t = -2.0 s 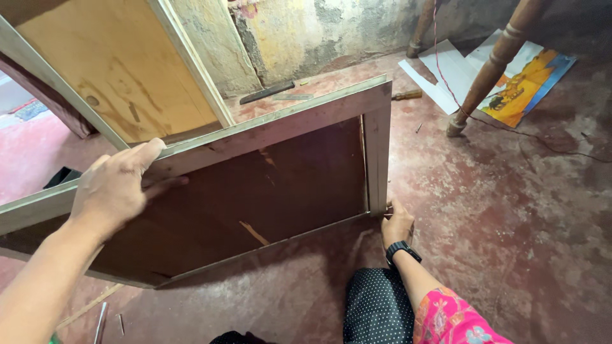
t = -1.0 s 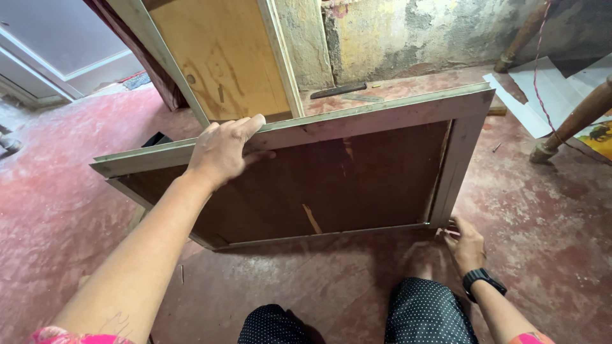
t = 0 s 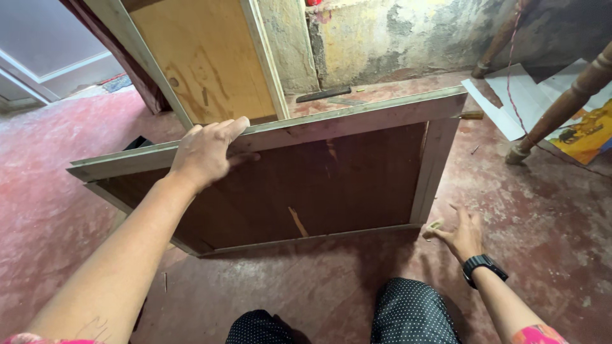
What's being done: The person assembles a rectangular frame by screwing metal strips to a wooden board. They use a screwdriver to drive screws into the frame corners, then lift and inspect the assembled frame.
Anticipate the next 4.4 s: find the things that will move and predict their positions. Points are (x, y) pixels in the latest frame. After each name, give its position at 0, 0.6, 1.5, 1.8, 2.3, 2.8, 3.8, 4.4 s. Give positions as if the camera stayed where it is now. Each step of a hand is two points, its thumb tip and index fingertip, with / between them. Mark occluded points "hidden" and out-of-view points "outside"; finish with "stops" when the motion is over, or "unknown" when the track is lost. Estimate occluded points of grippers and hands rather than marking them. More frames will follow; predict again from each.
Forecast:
dark brown board with metal frame: (290, 183) (288, 184) (279, 187) (273, 185) (266, 193) (265, 193) (265, 190) (259, 194)
left hand: (253, 157)/(243, 128) (253, 157)/(246, 128) (236, 157)/(247, 134) (228, 151)/(246, 132) (268, 52)/outside (312, 58)/(287, 12) (332, 124)/(304, 156) (327, 125)/(300, 155)
right hand: (435, 228)/(448, 208) (429, 210)/(420, 202) (470, 102)/(481, 80) (385, 96)/(411, 125) (396, 106)/(419, 129) (398, 110)/(417, 135) (490, 124)/(456, 117) (463, 142)/(427, 121)

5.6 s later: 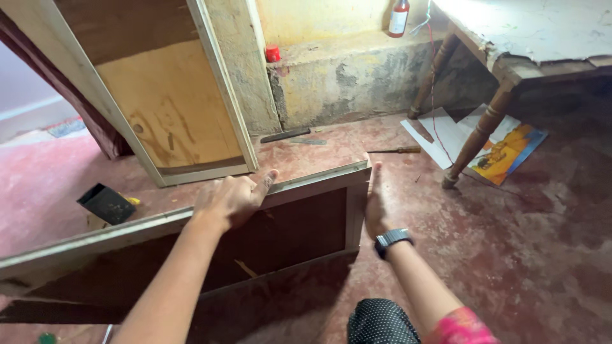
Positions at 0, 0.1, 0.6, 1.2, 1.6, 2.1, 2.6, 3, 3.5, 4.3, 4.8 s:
dark brown board with metal frame: (218, 244) (215, 245) (212, 243) (203, 251) (201, 249) (207, 248) (218, 243) (216, 243) (221, 244) (217, 248) (219, 249)
left hand: (274, 173)/(253, 199) (274, 173)/(252, 198) (272, 174)/(248, 208) (267, 176)/(245, 207) (274, 196)/(263, 184) (271, 215)/(256, 190) (273, 217)/(259, 190) (273, 218)/(259, 191) (274, 219)/(258, 191) (274, 221)/(260, 198) (276, 222)/(268, 198)
right hand: (381, 165)/(354, 158) (390, 166)/(365, 161) (400, 146)/(374, 137) (283, 140)/(291, 144) (259, 166)/(278, 176) (355, 211)/(368, 176) (351, 251)/(347, 237) (350, 249)/(345, 241) (347, 252)/(345, 241) (345, 254)/(339, 238) (348, 257)/(342, 242)

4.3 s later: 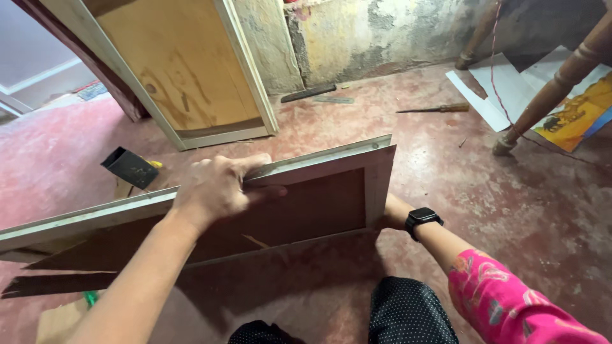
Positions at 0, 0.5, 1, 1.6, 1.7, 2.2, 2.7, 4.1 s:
dark brown board with metal frame: (228, 220) (230, 220) (233, 217) (221, 216) (231, 215) (231, 213) (234, 214) (206, 227)
left hand: (284, 197)/(269, 168) (286, 199)/(278, 169) (281, 201)/(275, 175) (287, 200)/(276, 180) (287, 200)/(277, 180) (288, 198)/(277, 173) (293, 194)/(281, 171) (230, 129)/(194, 77)
right hand: (373, 227)/(367, 209) (376, 230)/(370, 213) (370, 223)/(368, 210) (381, 226)/(375, 211) (380, 222)/(372, 206) (383, 227)/(379, 208) (380, 226)/(380, 216) (284, 129)/(308, 145)

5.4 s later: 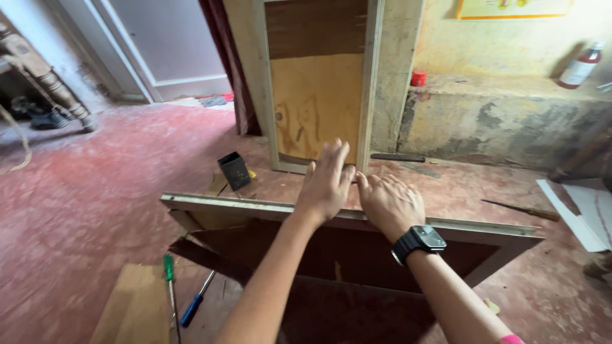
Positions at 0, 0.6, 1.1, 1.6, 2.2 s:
dark brown board with metal frame: (330, 250) (335, 253) (334, 247) (340, 249) (430, 256)
left hand: (355, 170)/(342, 140) (281, 164)/(263, 138) (295, 180)/(296, 178) (263, 224)/(289, 212) (382, 222)/(389, 212)
right hand: (361, 175)/(371, 180) (355, 184)/(366, 187) (347, 188)/(360, 198) (359, 233)/(357, 213) (424, 241)/(420, 208)

